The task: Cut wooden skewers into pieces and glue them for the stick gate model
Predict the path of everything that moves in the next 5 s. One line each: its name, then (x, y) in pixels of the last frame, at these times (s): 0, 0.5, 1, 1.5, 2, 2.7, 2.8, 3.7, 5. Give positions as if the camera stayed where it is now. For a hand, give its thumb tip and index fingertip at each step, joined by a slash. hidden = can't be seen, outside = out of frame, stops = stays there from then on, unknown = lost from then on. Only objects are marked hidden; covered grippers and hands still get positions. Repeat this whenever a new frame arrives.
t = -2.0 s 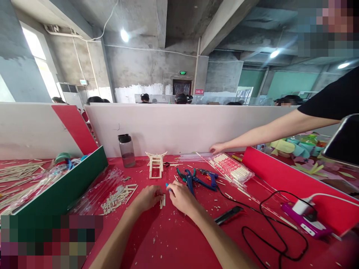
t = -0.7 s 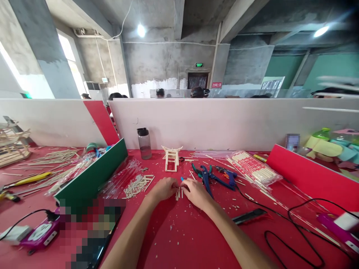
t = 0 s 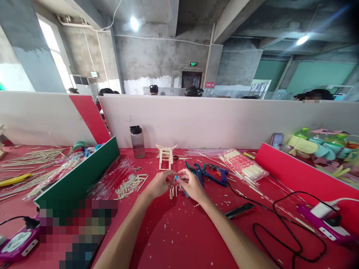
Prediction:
bunch of short wooden stick pieces: (173, 191) (173, 191) (179, 181) (179, 182) (182, 177) (181, 180) stops
left hand: (175, 182)/(179, 177) (180, 181)/(181, 175) (180, 188)/(183, 175) (179, 188)/(182, 174) (175, 196)/(178, 177) (173, 198)/(178, 186) (173, 197)/(177, 187) (175, 187)/(180, 174) (180, 189)/(186, 173)

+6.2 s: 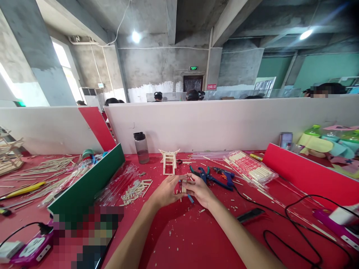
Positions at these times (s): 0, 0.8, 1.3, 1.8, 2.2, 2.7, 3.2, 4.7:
left hand: (188, 196)/(189, 178) (178, 206)/(183, 189) (181, 202)/(183, 191) (181, 191)/(184, 179) (185, 194)/(189, 182) (186, 194)/(190, 180) (187, 194)/(188, 177) (190, 198)/(190, 176)

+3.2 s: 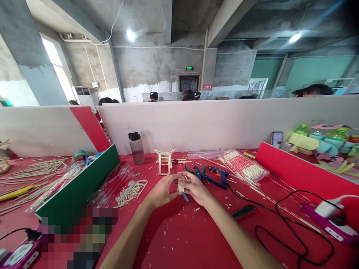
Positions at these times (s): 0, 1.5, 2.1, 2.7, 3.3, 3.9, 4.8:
bunch of short wooden stick pieces: (181, 186) (179, 189) (180, 188) (179, 188) (180, 186) (173, 182) (175, 186)
left hand: (182, 194)/(183, 177) (185, 198)/(185, 175) (184, 198)/(184, 176) (183, 196)/(184, 176) (180, 194)/(181, 176) (173, 187)/(172, 173) (175, 192)/(177, 176)
right hand: (179, 182)/(180, 175) (177, 185)/(176, 178) (177, 186)/(178, 177) (177, 185)/(177, 177) (178, 182)/(179, 175) (172, 187)/(174, 180) (175, 183)/(177, 177)

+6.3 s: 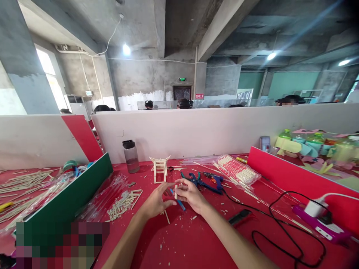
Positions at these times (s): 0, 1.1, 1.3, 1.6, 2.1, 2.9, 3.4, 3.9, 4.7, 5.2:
blue hot glue gun: (215, 179) (215, 179) (215, 179) (215, 179) (215, 179) (219, 177) (217, 164) (193, 170) (188, 174) (189, 173)
bunch of short wooden stick pieces: (176, 193) (175, 193) (175, 194) (174, 195) (165, 189) (168, 192) (167, 188) (174, 191) (177, 194) (171, 188)
left hand: (176, 202)/(176, 184) (177, 202)/(177, 187) (177, 202)/(177, 190) (175, 203)/(176, 191) (166, 196)/(165, 185) (169, 196)/(168, 187) (169, 194)/(168, 183) (175, 199)/(174, 185) (179, 203)/(178, 186) (172, 196)/(171, 182)
right hand: (175, 190)/(177, 182) (175, 191)/(175, 183) (175, 192)/(174, 184) (174, 192)/(173, 186) (178, 201)/(174, 191) (202, 178)/(202, 177) (218, 172)/(219, 163) (183, 181)/(186, 182) (177, 187)/(180, 189) (179, 181)/(181, 184)

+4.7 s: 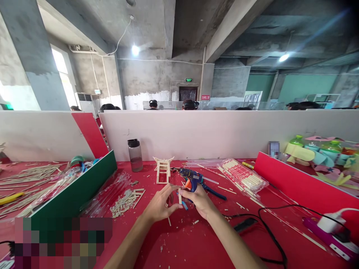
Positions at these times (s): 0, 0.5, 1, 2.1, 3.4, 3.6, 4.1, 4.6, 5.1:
blue hot glue gun: (192, 178) (193, 177) (197, 171) (192, 181) stops
bunch of short wooden stick pieces: (180, 197) (174, 191) (169, 186) (172, 189) stops
left hand: (181, 206)/(181, 189) (175, 198)/(174, 184) (170, 192)/(169, 180) (172, 195)/(171, 184) stops
right hand: (180, 190)/(183, 192) (183, 184)/(185, 187) (194, 179)/(190, 178) (189, 183)/(197, 194) (191, 183)/(197, 192) (191, 183)/(197, 192) (191, 184)/(194, 194) (191, 182)/(195, 192) (190, 185)/(197, 195)

